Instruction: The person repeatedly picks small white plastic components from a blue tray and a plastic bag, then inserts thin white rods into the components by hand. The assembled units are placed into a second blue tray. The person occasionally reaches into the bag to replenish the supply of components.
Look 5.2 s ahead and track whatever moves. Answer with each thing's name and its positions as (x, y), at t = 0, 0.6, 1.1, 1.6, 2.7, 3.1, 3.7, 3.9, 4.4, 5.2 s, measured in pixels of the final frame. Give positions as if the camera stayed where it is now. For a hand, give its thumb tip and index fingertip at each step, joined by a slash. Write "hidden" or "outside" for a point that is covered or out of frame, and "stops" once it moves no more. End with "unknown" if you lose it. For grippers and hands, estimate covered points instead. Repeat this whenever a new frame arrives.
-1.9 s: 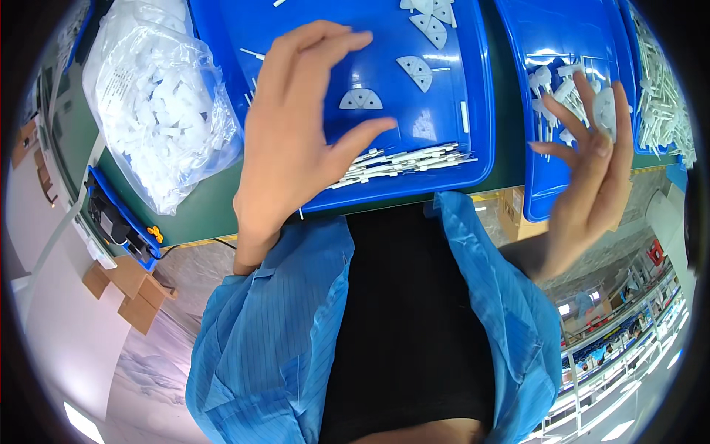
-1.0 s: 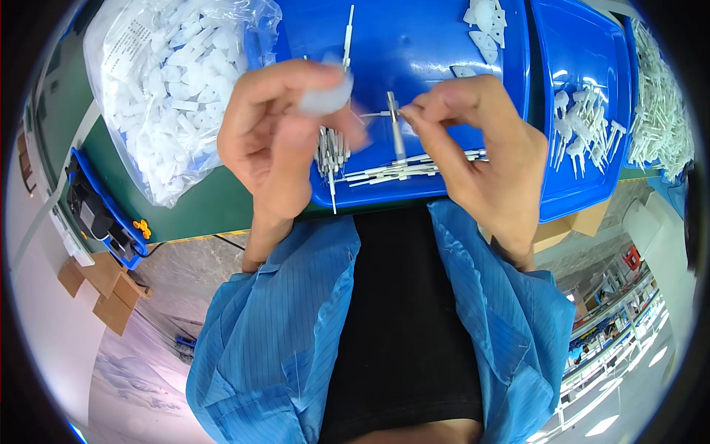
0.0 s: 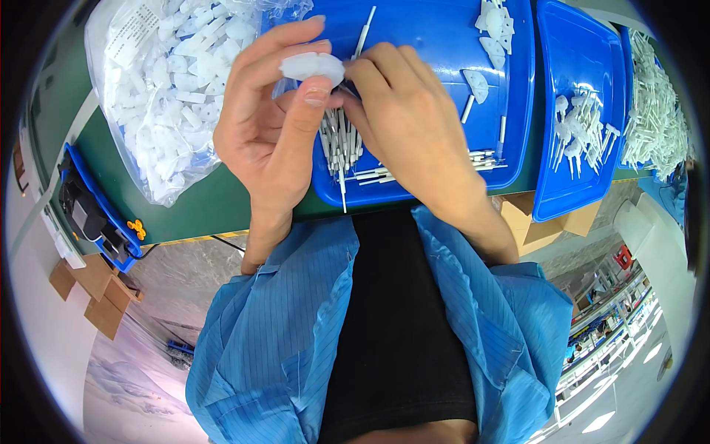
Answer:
white half-round plastic plate: (312, 69) (363, 64) (361, 65) (381, 80) (383, 157) (382, 107) (365, 165) (366, 149) (361, 150) (338, 147)
thin white rod with metal tip: hidden (376, 95) (394, 116) (398, 98) (402, 174) hidden hidden hidden hidden hidden
left hand: (313, 80)/(298, 41) (346, 83)/(331, 47) (350, 92)/(333, 61) (364, 107)/(348, 73) (369, 146)/(352, 139) (404, 147)/(380, 98) (359, 176)/(371, 202) (361, 175)/(365, 192) (350, 165)/(343, 189) (351, 182)/(297, 141)
right hand: (363, 100)/(359, 83) (387, 115)/(381, 104) (383, 122)/(386, 117) (397, 122)/(395, 111) (377, 172)/(391, 153) (392, 137)/(391, 112) (376, 182)/(350, 170) (366, 183)/(345, 161) (383, 150)/(369, 165) (396, 69)/(370, 36)

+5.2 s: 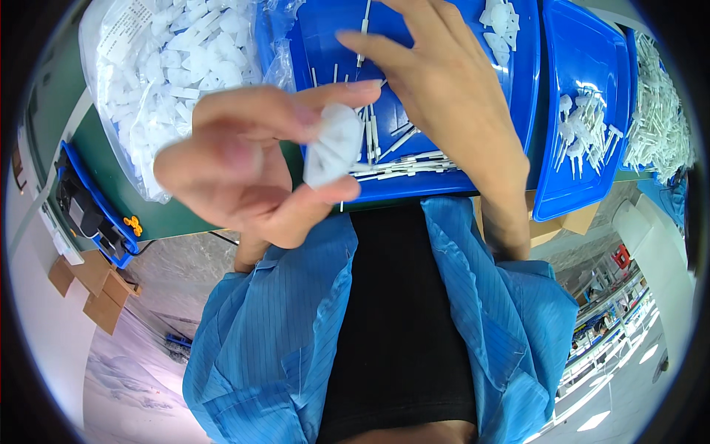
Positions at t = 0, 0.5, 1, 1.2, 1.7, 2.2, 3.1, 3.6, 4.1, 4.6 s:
white half-round plastic plate: (334, 145) (332, 54) (371, 85) (358, 85) (389, 122) (382, 91) (343, 66) (382, 76) (388, 103) (387, 151)
thin white rod with metal tip: hidden (351, 133) (379, 153) (382, 148) hidden hidden (335, 144) (369, 143) (401, 154) hidden
thin white rod with metal tip: (364, 27) (387, 100) (399, 101) (387, 96) (396, 143) (383, 142) (358, 142) (384, 140) (400, 174) hidden
thin white rod with metal tip: hidden hidden hidden hidden hidden hidden (380, 93) (401, 100) (413, 113) (418, 161)
left hand: (348, 182)/(290, 140) (303, 73)/(303, 38) (361, 109)/(341, 68) (363, 112)/(338, 71) (379, 164)/(352, 94) (364, 141)/(349, 112) (302, 88)/(301, 50) (348, 102)/(339, 62) (386, 134)/(364, 84) (405, 200)/(370, 112)
right hand: (398, 63)/(371, 29) (394, 110)/(391, 96) (393, 122)/(396, 123) (386, 115)/(382, 111) (364, 152)/(387, 130) (377, 131)/(379, 124) (379, 115)/(378, 100) (395, 123)/(399, 115) (410, 137)/(400, 132) (381, 167)/(406, 140)

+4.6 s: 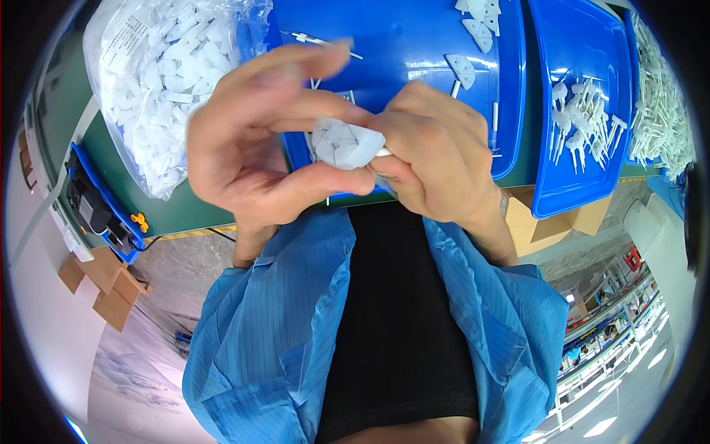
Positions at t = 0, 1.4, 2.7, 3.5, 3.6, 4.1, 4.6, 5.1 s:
white half-round plastic plate: (346, 143) (502, 143) hidden hidden hidden hidden hidden hidden
white half-round plastic plate: (461, 70) (461, 70) (349, 53) (349, 60) (349, 59) (343, 97) (378, 92) (370, 114)
thin white rod with metal tip: hidden hidden (380, 136) (383, 96) (382, 97) (366, 110) (406, 120) hidden
left hand: (368, 190)/(318, 106) (473, 160)/(506, 115) (348, 63)/(367, 47) (343, 86)/(326, 50) (344, 89)/(323, 56) (342, 114)/(311, 87) (391, 139)/(351, 93) (379, 159)/(355, 73)
right hand: (347, 160)/(368, 132) (491, 157)/(504, 115) (437, 130)/(436, 118) (376, 106)/(382, 99) (376, 109)/(382, 104) (363, 133)/(357, 128) (367, 128)/(376, 110) (361, 142)/(366, 115)

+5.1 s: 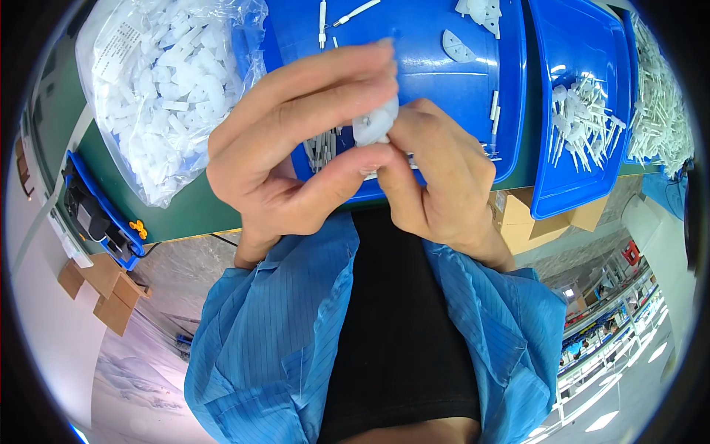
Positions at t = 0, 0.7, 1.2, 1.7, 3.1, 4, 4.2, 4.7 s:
white half-round plastic plate: (376, 122) (336, 131) (314, 60) (336, 70) (366, 119) (357, 122) (371, 138) (331, 129)
thin white rod with metal tip: hidden hidden (321, 126) (345, 135) hidden hidden hidden hidden
thin white rod with metal tip: hidden hidden (393, 125) (367, 95) hidden hidden hidden hidden
left hand: (385, 169)/(362, 80) (338, 165)/(304, 106) (275, 71)/(292, 40) (310, 86)/(315, 56) (377, 165)/(344, 128) (368, 164)/(328, 120) (366, 165)/(332, 145) (344, 169)/(268, 120)
right hand: (365, 149)/(371, 123) (393, 125)/(380, 119) (393, 145)/(395, 119) (360, 119)/(371, 110) (370, 147)/(371, 123) (364, 152)/(366, 135) (371, 142)/(373, 134) (394, 96)/(357, 76)

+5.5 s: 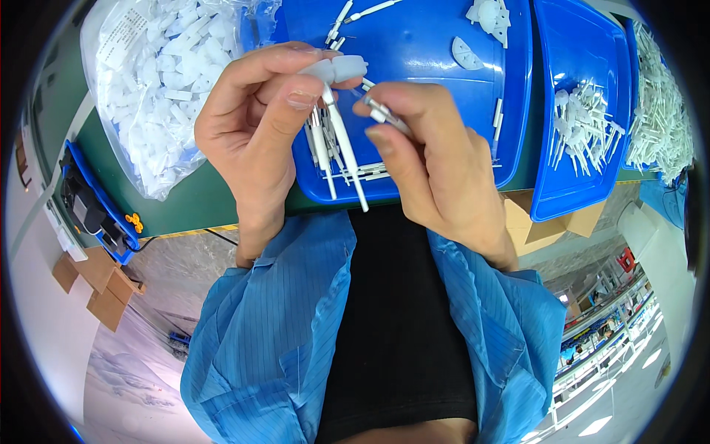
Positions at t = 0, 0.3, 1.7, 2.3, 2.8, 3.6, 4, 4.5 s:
white half-round plastic plate: (334, 70) (347, 75) (329, 61) (347, 66) (378, 85) (382, 127) (380, 128) (585, 125)
thin white rod with metal tip: (322, 150) (342, 145) (347, 140) (355, 143) (369, 147) hidden hidden hidden
thin white rod with metal tip: (345, 148) (368, 144) (364, 133) (372, 142) (394, 152) (405, 185) hidden hidden
thin white rod with metal tip: (388, 118) (389, 101) (422, 129) (402, 101) (443, 136) (408, 140) hidden hidden
left hand: (307, 84)/(301, 53) (332, 94)/(318, 63) (320, 93)/(293, 63) (324, 96)/(307, 66) (361, 111)/(342, 73) (385, 185)/(346, 112) (391, 154)/(368, 112) (391, 130)/(327, 21)
right hand: (380, 130)/(380, 94) (380, 124)/(393, 114) (390, 137)/(391, 120) (401, 114)/(398, 107) (411, 124)/(403, 110) (365, 150)/(392, 126) (396, 150)/(404, 109) (626, 152)/(592, 115)

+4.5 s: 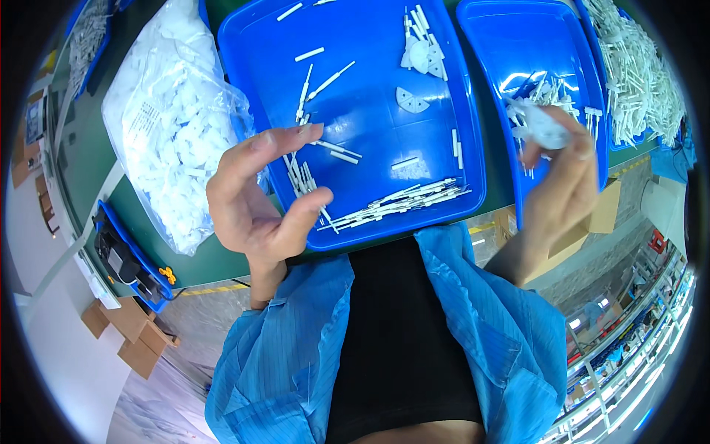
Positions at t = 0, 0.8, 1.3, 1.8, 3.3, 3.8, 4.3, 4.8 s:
white half-round plastic plate: (544, 125) (518, 58) stops
white half-round plastic plate: hidden (377, 89) (309, 126) (306, 139) (312, 128) (301, 135) (305, 138) (318, 150)
thin white rod with metal tip: hidden hidden (391, 49) (379, 128) (335, 148) (322, 166) (325, 168) (338, 158)
left hand: (340, 187)/(267, 127) (382, 100)/(402, 71) (330, 139)/(320, 104) (315, 145)/(308, 117) (309, 147)/(292, 126) (300, 157)/(278, 142) (296, 156)/(283, 139) (310, 163)/(295, 139)
right hand: (577, 137)/(537, 114) (460, 126)/(460, 122) (399, 67)/(419, 70) (369, 147)/(376, 122) (331, 170)/(338, 158) (329, 178)/(326, 166) (338, 178)/(331, 164) (346, 176)/(339, 162)

